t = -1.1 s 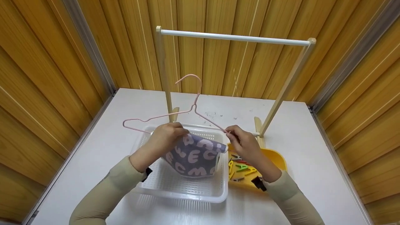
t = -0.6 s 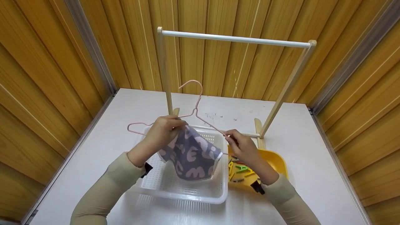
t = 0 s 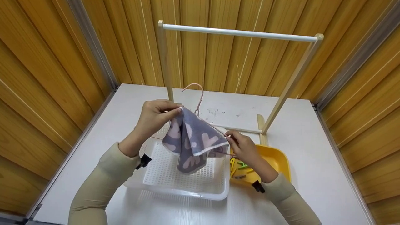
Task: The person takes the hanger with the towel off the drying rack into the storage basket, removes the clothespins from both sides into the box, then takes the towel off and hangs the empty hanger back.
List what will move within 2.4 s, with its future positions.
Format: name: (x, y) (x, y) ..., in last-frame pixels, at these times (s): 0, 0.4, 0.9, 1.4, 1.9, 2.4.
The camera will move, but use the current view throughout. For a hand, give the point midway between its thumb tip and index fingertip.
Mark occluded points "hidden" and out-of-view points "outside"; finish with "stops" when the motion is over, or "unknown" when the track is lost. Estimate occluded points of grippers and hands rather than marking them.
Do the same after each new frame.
purple patterned towel: (193, 139) (187, 134) (171, 132) (158, 133) (150, 130) (151, 136)
pink wire hanger: (198, 112) (199, 113) (198, 117) (198, 119) (201, 117) (217, 106)
left hand: (184, 111) (174, 105) (160, 100) (145, 98) (133, 94) (137, 97)
right hand: (230, 140) (229, 140) (228, 142) (227, 143) (230, 142) (244, 135)

